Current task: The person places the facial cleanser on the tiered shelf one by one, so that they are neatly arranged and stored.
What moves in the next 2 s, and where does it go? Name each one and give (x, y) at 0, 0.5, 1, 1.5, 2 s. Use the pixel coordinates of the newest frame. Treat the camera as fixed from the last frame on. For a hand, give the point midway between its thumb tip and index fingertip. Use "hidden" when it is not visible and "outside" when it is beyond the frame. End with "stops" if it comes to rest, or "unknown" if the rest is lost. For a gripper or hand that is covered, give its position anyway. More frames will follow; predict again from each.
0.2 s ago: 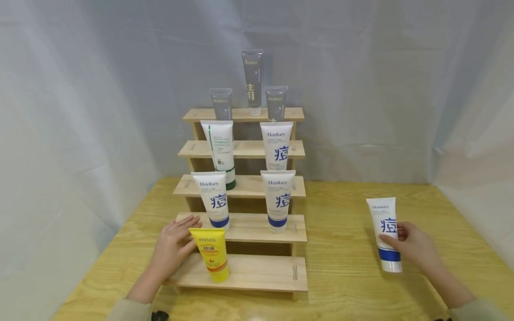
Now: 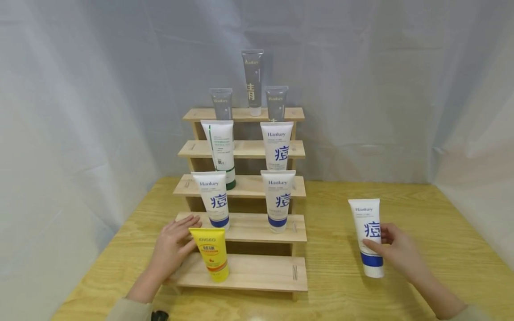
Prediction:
white and blue facial cleanser tube: (368, 236) (334, 244) (302, 248) (281, 249) hidden
right hand: (355, 232) (320, 239) (290, 246) (271, 247) unknown

